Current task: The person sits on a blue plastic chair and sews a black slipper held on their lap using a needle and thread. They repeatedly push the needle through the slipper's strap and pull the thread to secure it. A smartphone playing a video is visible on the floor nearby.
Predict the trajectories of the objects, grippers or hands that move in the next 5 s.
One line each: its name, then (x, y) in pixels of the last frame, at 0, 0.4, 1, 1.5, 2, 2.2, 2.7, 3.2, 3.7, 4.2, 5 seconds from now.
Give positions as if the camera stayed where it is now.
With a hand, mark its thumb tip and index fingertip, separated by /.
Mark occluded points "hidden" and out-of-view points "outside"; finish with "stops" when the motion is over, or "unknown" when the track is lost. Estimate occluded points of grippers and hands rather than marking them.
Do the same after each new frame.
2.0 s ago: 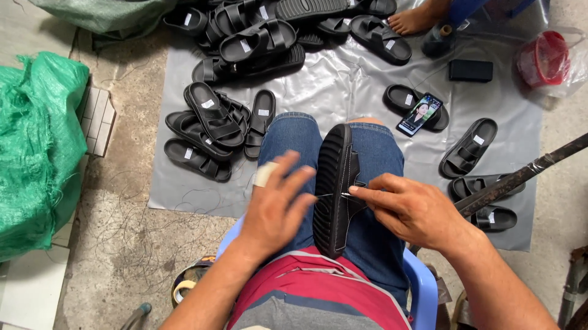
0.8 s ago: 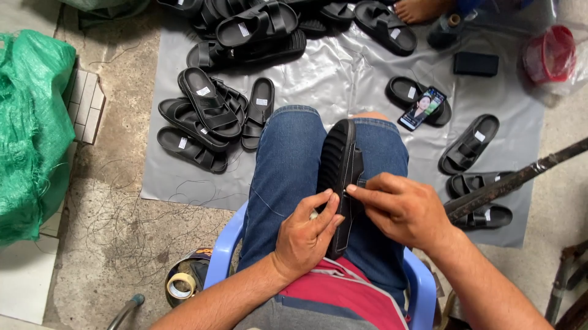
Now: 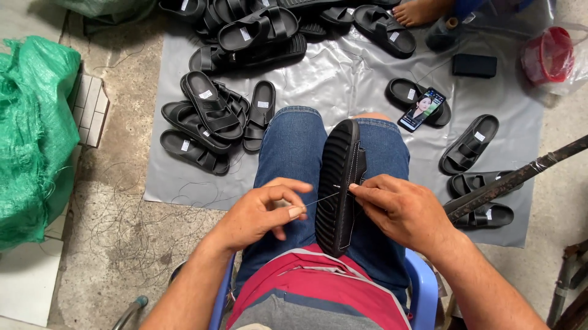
sewing needle with handle: (347, 188) (348, 189) (381, 186) (378, 204) (387, 204) (387, 202) (447, 181) (367, 192) (371, 193) (358, 186) (351, 186)
thin sewing thread: (321, 199) (333, 189) (383, 207) (363, 198) (362, 192) (360, 197) (366, 207) (352, 194) (345, 191) (305, 188) (275, 197)
left hand: (300, 212)/(304, 210) (325, 194)/(327, 176) (345, 207)/(352, 175) (353, 199)/(353, 183) (357, 198)/(362, 185) (348, 202)/(354, 198) (333, 217)/(339, 213) (324, 222)/(335, 223) (332, 199)/(337, 174) (254, 162)/(249, 171) (344, 207)/(339, 188)
right hand: (364, 200)/(354, 192) (360, 199)/(352, 191) (415, 209)/(388, 179) (384, 216)/(375, 172) (365, 202)/(364, 202) (368, 197)/(371, 205) (411, 185)/(412, 178) (363, 189)/(359, 185) (358, 189)/(357, 186) (382, 197)/(364, 181) (378, 197)/(353, 185)

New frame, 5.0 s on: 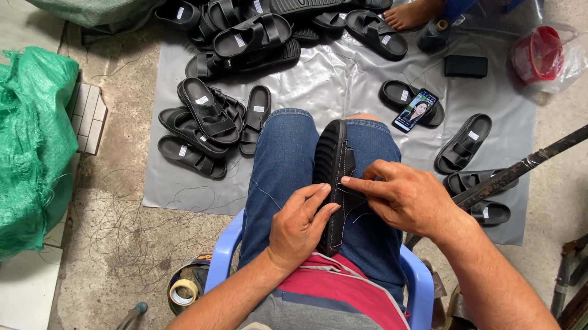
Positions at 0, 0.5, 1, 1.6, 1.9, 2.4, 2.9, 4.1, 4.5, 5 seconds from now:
sewing needle with handle: (342, 184) hidden hidden (338, 181) (341, 183) (353, 182) (366, 182) (367, 205) (359, 195) (359, 194)
thin sewing thread: (268, 196) (266, 197) (270, 201) (314, 197) (331, 184) (346, 193) (361, 202) (338, 195) (341, 202) (320, 195)
left hand: (335, 205)/(330, 186) (333, 208)/(330, 189) (333, 205)/(328, 185) (289, 207)/(293, 202) (320, 192)/(325, 181) (312, 198)/(346, 174) (337, 205)/(335, 173) (325, 205)/(329, 203) (310, 206)/(317, 182) (283, 217)/(306, 202)
right hand: (369, 194)/(344, 183) (361, 193)/(341, 182) (347, 185)/(338, 180) (354, 190)/(348, 187) (352, 191)/(345, 185) (376, 204)/(351, 181) (403, 207)/(372, 178) (352, 204)/(355, 205) (366, 192)/(360, 173) (346, 189)/(341, 182)

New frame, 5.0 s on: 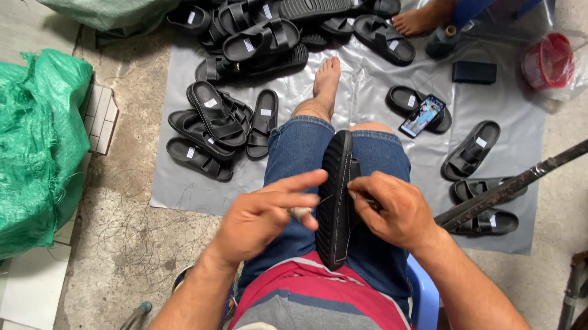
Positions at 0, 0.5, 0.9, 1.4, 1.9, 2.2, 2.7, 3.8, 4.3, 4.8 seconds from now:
sewing needle with handle: (366, 199) (369, 204) (346, 191) (345, 190) (345, 188) (345, 187) (344, 185) (377, 189) (360, 192) (471, 168)
thin sewing thread: (327, 199) (343, 196) (332, 193) (272, 204) (273, 206) (275, 205) (324, 196) (366, 201) (354, 193) (362, 195)
left hand: (291, 221)/(313, 207) (310, 203)/(324, 188) (321, 201)/(320, 169) (339, 213)/(330, 192) (336, 211)/(333, 194) (339, 212)/(332, 193) (306, 208)/(309, 202) (350, 205)/(357, 176) (343, 201)/(345, 196) (332, 215)/(338, 205)
right hand: (353, 194)/(348, 187) (357, 209)/(352, 193) (373, 199)/(352, 189) (375, 199)/(349, 189) (361, 202)/(345, 184) (361, 191)/(343, 184) (362, 197)/(352, 188) (418, 207)/(389, 184) (362, 194)/(361, 204) (432, 165)/(435, 160)

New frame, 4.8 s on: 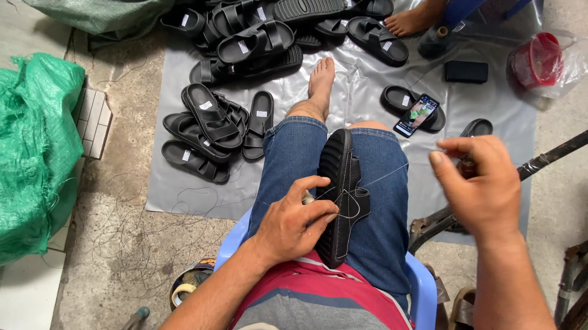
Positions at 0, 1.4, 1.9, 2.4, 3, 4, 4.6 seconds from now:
sewing needle with handle: (464, 165) (352, 185) (347, 184) (347, 184) hidden (340, 180) (377, 173)
thin sewing thread: (358, 194) (322, 189) (276, 199) (276, 199) (278, 202) (332, 182) (375, 201)
left hand: (329, 214)/(334, 204) (282, 173)/(277, 153) (341, 212)/(333, 184) (339, 209)/(334, 185) (338, 210)/(335, 188) (326, 195)/(331, 187) (336, 191)/(349, 165)
right hand: (426, 163)/(429, 158) (377, 192)/(361, 183) (376, 191)/(352, 184) (376, 190)/(351, 182) (362, 187)/(346, 181) (355, 190)/(349, 184) (410, 196)/(381, 164)

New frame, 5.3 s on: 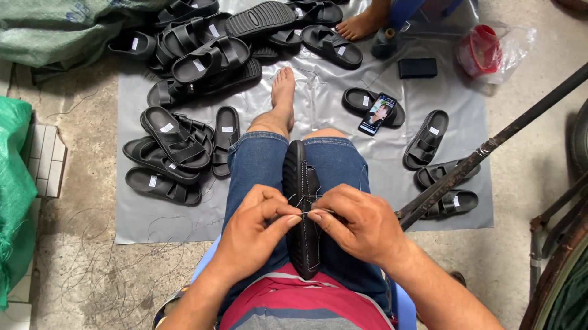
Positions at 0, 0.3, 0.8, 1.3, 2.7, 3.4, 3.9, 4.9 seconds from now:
sewing needle with handle: (326, 212) (310, 210) (322, 196) (328, 189) (307, 191) (299, 189) (298, 184) (331, 179)
thin sewing thread: (304, 211) (306, 202) (311, 208) (299, 190) (240, 208) (238, 210) (285, 197) (327, 199)
left hand: (296, 218)/(300, 213) (300, 226)/(304, 218) (278, 215)/(286, 182) (284, 237)/(292, 202) (302, 208)/(294, 191) (298, 211)/(292, 195) (268, 213)/(271, 204) (304, 203)/(308, 172)
right hand: (314, 211)/(318, 207) (317, 209)/(319, 204) (330, 202)/(325, 184) (315, 184)/(311, 179) (336, 191)/(308, 185) (317, 189)/(302, 185) (313, 193)/(304, 181) (368, 189)/(340, 171)

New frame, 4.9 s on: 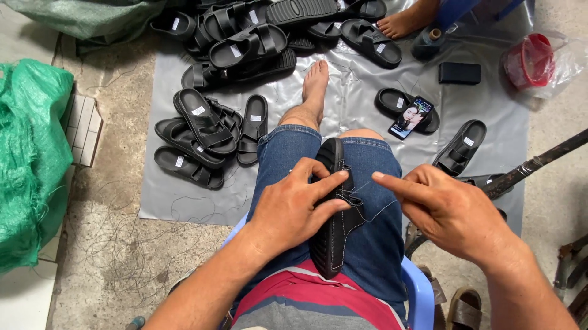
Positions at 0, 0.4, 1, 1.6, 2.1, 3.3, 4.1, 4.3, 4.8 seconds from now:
sewing needle with handle: (369, 183) (375, 193) (449, 175) (365, 187) (369, 196) hidden hidden (326, 180) (338, 181)
thin sewing thread: (366, 204) (347, 191) (346, 203) (328, 191) (331, 191) (275, 206) (272, 201) (316, 183) (315, 194)
left hand: (341, 204)/(348, 174) (339, 192)/(343, 185) (324, 220)/(332, 215) (296, 236)/(315, 225) (301, 195)/(313, 185) (336, 209)/(334, 189) (327, 212)/(323, 190) (328, 212)/(324, 190) (286, 209)/(290, 207)
right hand: (407, 199)/(380, 176) (352, 197)/(346, 187) (408, 181)/(408, 178) (351, 184)/(349, 179) (356, 199)/(352, 185) (365, 202)/(347, 179) (353, 191)/(336, 179) (343, 187)/(334, 178) (359, 192)/(346, 180)

